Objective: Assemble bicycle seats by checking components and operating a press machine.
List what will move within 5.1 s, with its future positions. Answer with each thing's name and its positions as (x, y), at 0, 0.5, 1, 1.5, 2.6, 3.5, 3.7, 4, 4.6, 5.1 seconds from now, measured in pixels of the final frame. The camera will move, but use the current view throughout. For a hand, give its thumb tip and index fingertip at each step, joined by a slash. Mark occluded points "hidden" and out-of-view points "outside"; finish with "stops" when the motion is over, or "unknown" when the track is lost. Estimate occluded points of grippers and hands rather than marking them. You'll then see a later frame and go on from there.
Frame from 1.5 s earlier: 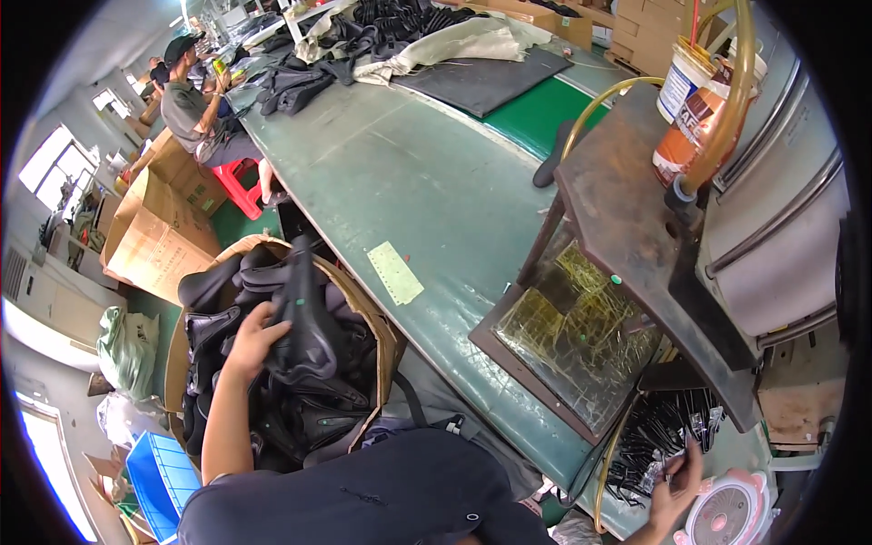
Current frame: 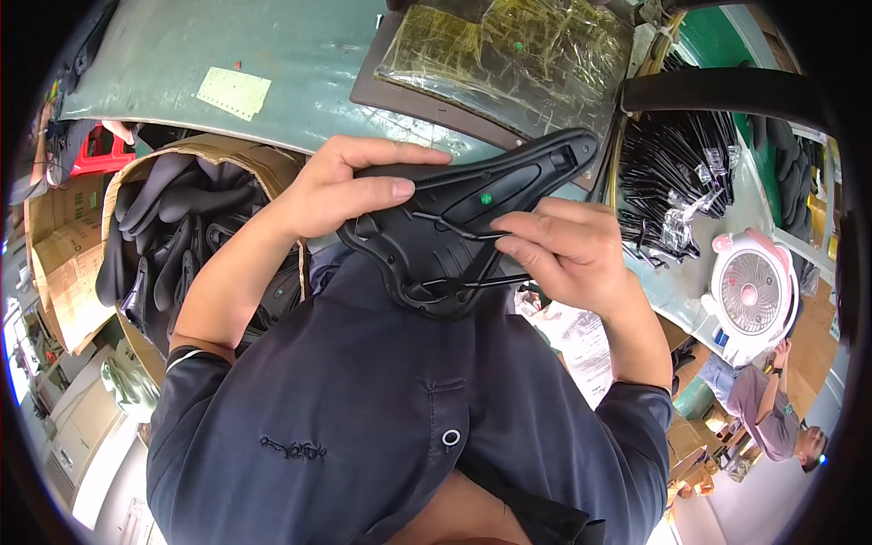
black bicycle saddle: (456, 218) (445, 232) (735, 118) outside hidden hidden hidden hidden hidden hidden
black metal saddle rail: (474, 248) (450, 267) (507, 70) (547, 21) hidden hidden hidden hidden hidden hidden
black bicycle saddle: hidden hidden hidden hidden (260, 243) (264, 240) (214, 224) (231, 86) (386, 78) (396, 88)
left hand: (407, 189)/(442, 162) (417, 215)/(454, 183) (455, 53)/(464, 46) (529, 42)/(513, 29) (228, 221)/(214, 225) (221, 222)/(206, 239) (186, 211)/(162, 233) (297, 188)/(316, 134) (340, 109)/(322, 72) (365, 121)/(355, 80)
right hand: (500, 242)/(500, 223) (462, 260)/(464, 243) (517, 110)/(559, 72) (548, 56)/(593, 37) outside (693, 242)/(710, 202) (705, 227)/(723, 192) (705, 200)/(707, 181) (704, 187)/(710, 166) (678, 173)/(677, 136)

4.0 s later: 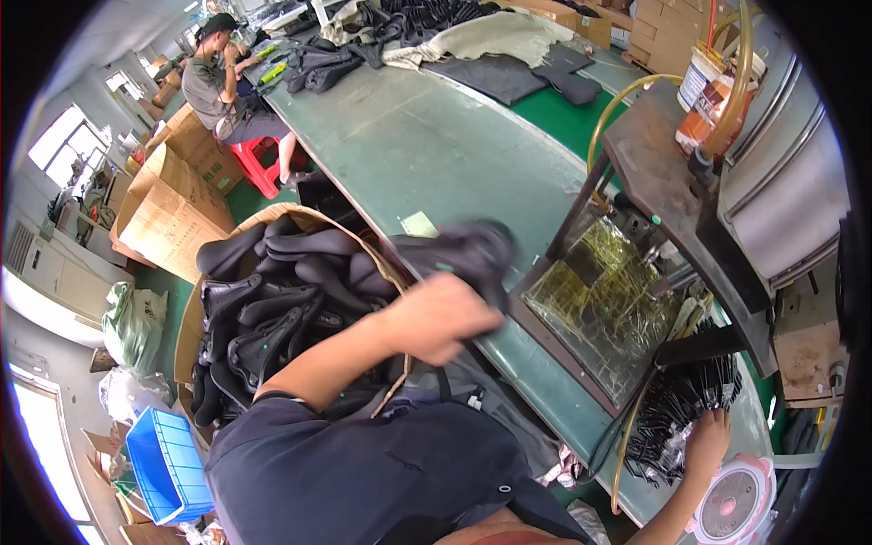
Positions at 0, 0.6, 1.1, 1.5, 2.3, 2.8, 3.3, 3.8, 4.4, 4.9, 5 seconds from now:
black bicycle saddle: (463, 256) (526, 302) (526, 311) (508, 348) (520, 405) (521, 403) (524, 368) (532, 375) (584, 328) (601, 294) (614, 302)
black metal saddle rail: hidden hidden hidden (623, 412) (514, 429) (524, 416) (525, 379) (530, 389) (589, 328) (613, 296) (610, 301)
left hand: (450, 338)/(487, 316) (489, 306)/(489, 274) (495, 321)/(502, 290) (474, 340)/(497, 316) (503, 382)/(531, 378) (520, 386)/(543, 374) (513, 355)/(528, 343) (520, 358)/(533, 345) (575, 316)/(573, 308) (607, 294)/(598, 286) (608, 301)/(605, 281)
right hand: (701, 432)/(707, 417) (703, 422)/(712, 405) (682, 410)/(688, 382) (614, 437)/(639, 403) (537, 428)/(537, 411) (539, 405)/(543, 395) (539, 380)/(548, 357) (545, 379)/(554, 357) (589, 350)/(616, 329) (615, 310)/(645, 298) (616, 310)/(649, 305)

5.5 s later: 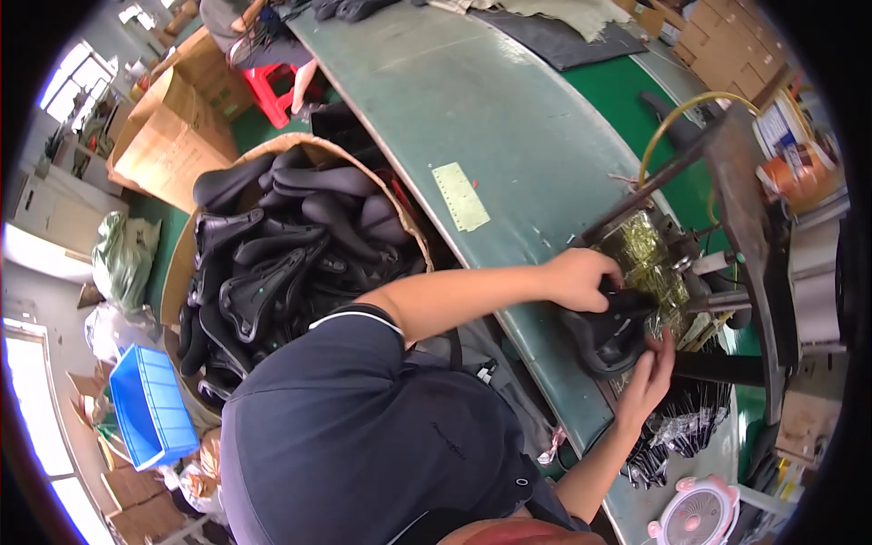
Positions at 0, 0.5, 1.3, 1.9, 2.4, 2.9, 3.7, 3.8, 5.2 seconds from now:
black bicycle saddle: (613, 331) (543, 169) (655, 87) (655, 87) (655, 87) (655, 87) (655, 87) (655, 87) hidden
black bicycle saddle: hidden hidden hidden (376, 250) (554, 303) (571, 299) (556, 300) stops
left hand: (597, 304)/(610, 287) (347, 239)/(345, 236) (343, 352)/(346, 331) (368, 237)/(379, 218) (571, 287)/(584, 273) (563, 281)/(578, 267) stops
right hand: (636, 351)/(660, 332) (534, 208)/(534, 208) (683, 463)/(700, 438) (693, 442)/(720, 411) (678, 439)/(695, 413) outside outside outside outside

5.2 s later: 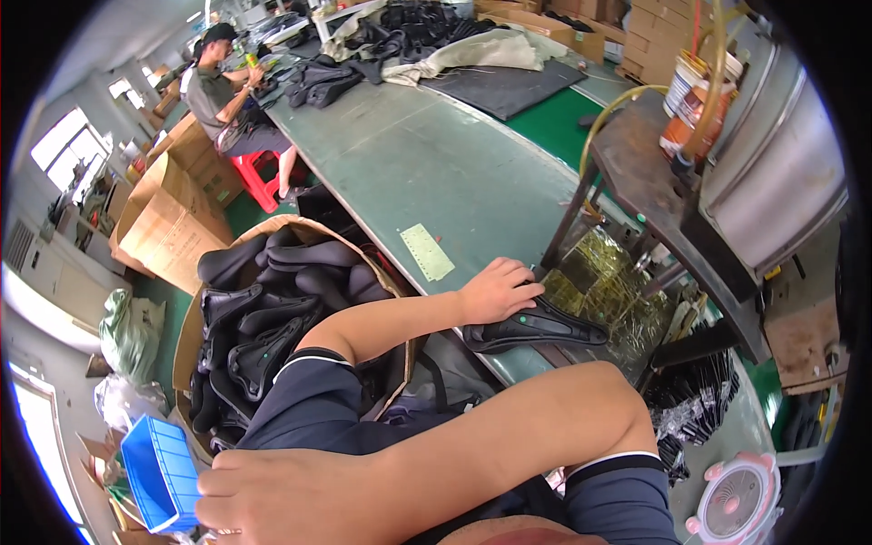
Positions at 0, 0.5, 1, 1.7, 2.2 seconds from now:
black bicycle saddle: (529, 327) (527, 324) (550, 319) (510, 338) (535, 331)
right hand: outside outside (322, 406)/(339, 398) (418, 262)/(408, 187) (668, 448)/(696, 427)

